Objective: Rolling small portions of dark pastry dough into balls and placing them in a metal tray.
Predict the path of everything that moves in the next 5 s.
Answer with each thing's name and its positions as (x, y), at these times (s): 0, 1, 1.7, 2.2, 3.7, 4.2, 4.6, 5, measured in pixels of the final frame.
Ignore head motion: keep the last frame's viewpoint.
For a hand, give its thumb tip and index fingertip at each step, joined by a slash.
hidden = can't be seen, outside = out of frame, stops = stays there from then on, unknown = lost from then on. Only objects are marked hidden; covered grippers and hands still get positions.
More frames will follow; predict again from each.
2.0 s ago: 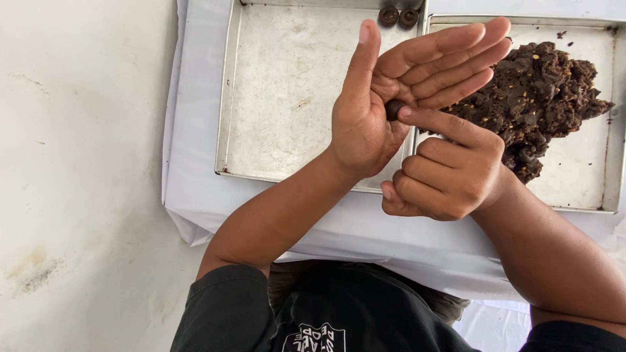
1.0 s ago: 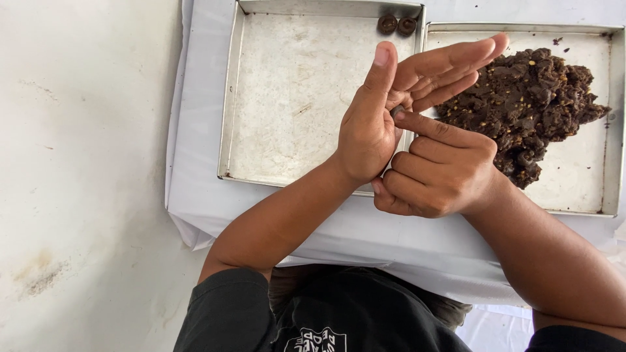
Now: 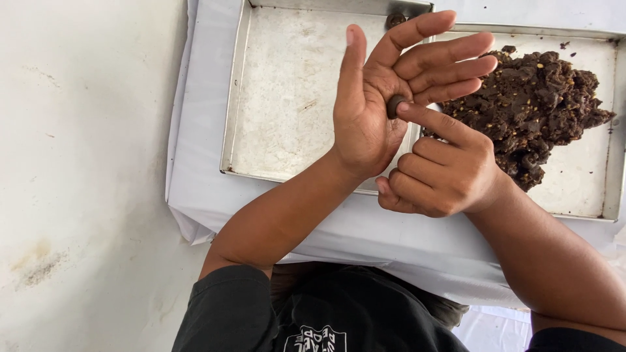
dark dough ball with a dimple: (395, 107) hidden hidden (393, 99) (409, 106) (448, 70) (450, 63) (433, 56)
left hand: (344, 35)/(440, 43) (401, 51)/(444, 77) (409, 51)/(447, 76) (361, 25)/(431, 53) (385, 30)/(440, 36) (441, 61)/(438, 49) (441, 68)/(437, 47) (438, 50)/(434, 38)
right hand: (379, 163)/(416, 176) (378, 165)/(415, 173) (380, 166)/(412, 175) (413, 159)/(417, 150) (396, 119)/(412, 92) (437, 81)/(452, 58) (438, 76)/(457, 54) (488, 70)/(502, 49)

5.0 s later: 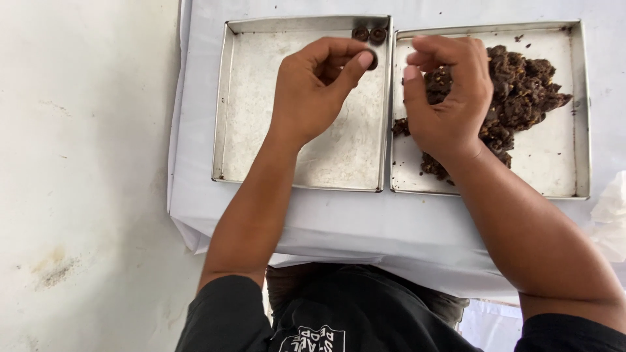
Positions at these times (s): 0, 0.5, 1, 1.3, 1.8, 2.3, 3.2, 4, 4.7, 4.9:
dark dough ball with a dimple: (370, 60) (337, 39) (345, 39) (345, 35) stops
small dark dough ball: hidden hidden hidden hidden hidden hidden hidden hidden (451, 32) (427, 44)
left hand: (371, 54)/(370, 45) (338, 30)/(334, 33) (345, 30)/(338, 35) (342, 34)/(337, 34) (340, 44)/(339, 38) (359, 36)/(353, 31) (436, 73)/(438, 66) (407, 64)/(410, 64) (411, 72)/(406, 37) (412, 71)/(412, 44)
right hand: (417, 67)/(420, 48) (432, 65)/(431, 64) (426, 71)/(424, 71) (425, 67)/(422, 71) (425, 70)/(417, 76) (425, 73)/(417, 76) (425, 107)/(431, 105) (406, 111)/(421, 98) (453, 52)/(468, 31) (422, 53)/(437, 43)

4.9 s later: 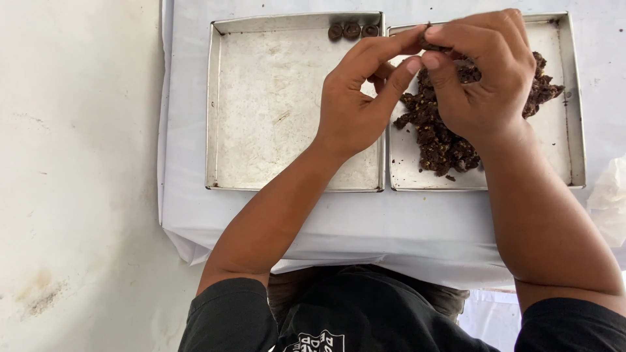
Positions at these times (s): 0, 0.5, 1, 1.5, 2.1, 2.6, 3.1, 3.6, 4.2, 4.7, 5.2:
small dark dough ball: (433, 40) (427, 44) (392, 65) (363, 83) (336, 82) (338, 84) (337, 82) (341, 83) (339, 84) (348, 92) (362, 95)
left hand: (418, 69)/(418, 41) (408, 68)/(413, 48) (356, 32)/(416, 34) (333, 32)/(395, 39) (297, 42)/(347, 73) (302, 42)/(352, 72) (298, 43)/(348, 73) (301, 44)/(353, 73) (300, 47)/(352, 75) (315, 54)/(356, 62) (333, 57)/(395, 50)
right hand: (427, 50)/(442, 39) (432, 49)/(431, 28) (393, 73)/(385, 67) (392, 91)/(377, 73) (399, 90)/(400, 78) (408, 113)/(398, 101) (414, 85)/(406, 84) (407, 77)/(417, 77) (436, 62)/(431, 53) (412, 62)/(401, 51) (371, 102)/(356, 55)

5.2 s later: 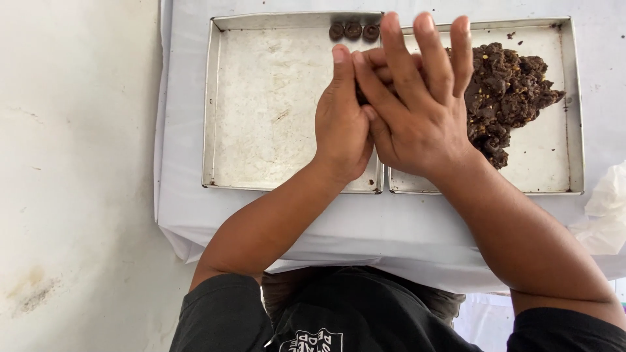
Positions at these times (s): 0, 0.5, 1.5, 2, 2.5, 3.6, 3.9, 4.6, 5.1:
small dark dough ball: (361, 96) (351, 86) (333, 68) (344, 73) (353, 79) (359, 90) (344, 98) hidden hidden
left hand: (332, 57)/(396, 51) (222, 66)/(280, 112) (320, 47)/(339, 33) (334, 46)/(344, 30) (351, 54)/(356, 30) (355, 77)/(362, 21) (312, 60)/(356, 10) (255, 53)/(322, 3) (233, 48)/outside
right hand: (370, 103)/(356, 55) (349, 143)/(343, 124) (380, 131)/(356, 113) (420, 76)/(416, 60) (429, 61)/(415, 56) (363, 110)/(374, 35) (351, 137)/(351, 65) (335, 169)/(319, 121) (331, 181)/(317, 130)

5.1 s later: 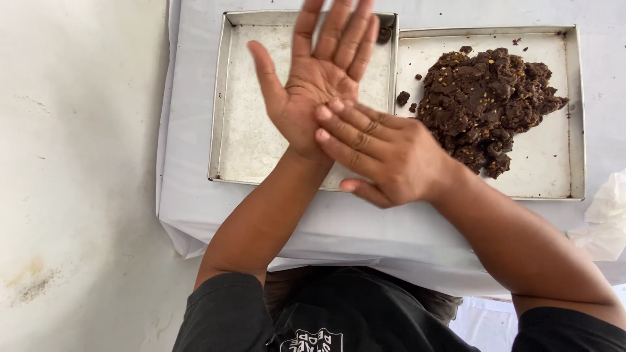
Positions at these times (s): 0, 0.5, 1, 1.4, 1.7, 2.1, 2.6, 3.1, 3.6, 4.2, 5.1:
small dark dough ball: hidden hidden (307, 99) (348, 84) (354, 96) (363, 100) (440, 45) (409, 64) stops
left hand: (245, 45)/outside (254, 60)/(314, 13) (216, 41)/outside (285, 31)/(358, 16) (281, 33)/(360, 7) (272, 47)/(350, 8) (363, 46)/(378, 43) (366, 48)/(376, 42) (372, 51)/(380, 46) (375, 55)/(382, 47) (329, 53)/(388, 57)
right hand: (337, 180)/(325, 130) (332, 172)/(315, 124) (327, 164)/(308, 121) (369, 99)/(357, 67) (362, 99)/(363, 83) (355, 109)/(370, 85) (445, 59)/(453, 52) (435, 99)/(445, 78) (438, 90)/(442, 83) (459, 76)/(448, 69) (363, 108)/(354, 94)

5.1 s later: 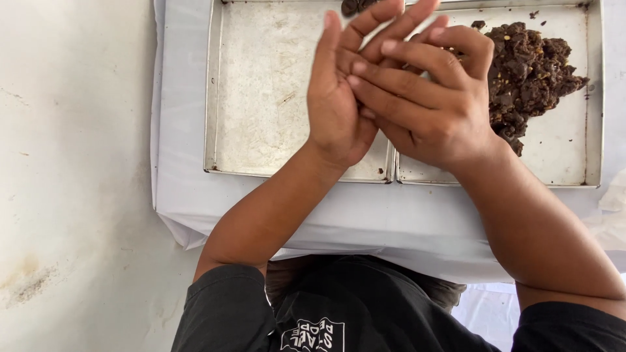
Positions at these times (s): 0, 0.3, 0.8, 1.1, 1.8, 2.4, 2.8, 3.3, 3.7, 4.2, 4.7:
small dark dough ball: hidden hidden hidden hidden hidden hidden (314, 94) (319, 89) (324, 85) (330, 80) (332, 80)
left hand: (332, 34)/(399, 38) (298, 21)/(374, 18) (309, 21)/(373, 45) (341, 28)/(407, 40) (287, 18)/outside (252, 27)/outside (222, 25)/outside (292, 22)/(351, 3) (271, 24)/(325, 30) (277, 21)/(337, 25) (279, 23)/(342, 27)
right hand: (370, 96)/(360, 82) (363, 112)/(349, 74) (378, 96)/(371, 74) (371, 95)/(361, 66) (350, 124)/(343, 90) (337, 191)/(319, 130) (328, 181)/(313, 121) (340, 141)/(335, 75) (472, 45)/(452, 29) (416, 114)/(415, 104) (418, 105)/(424, 97)

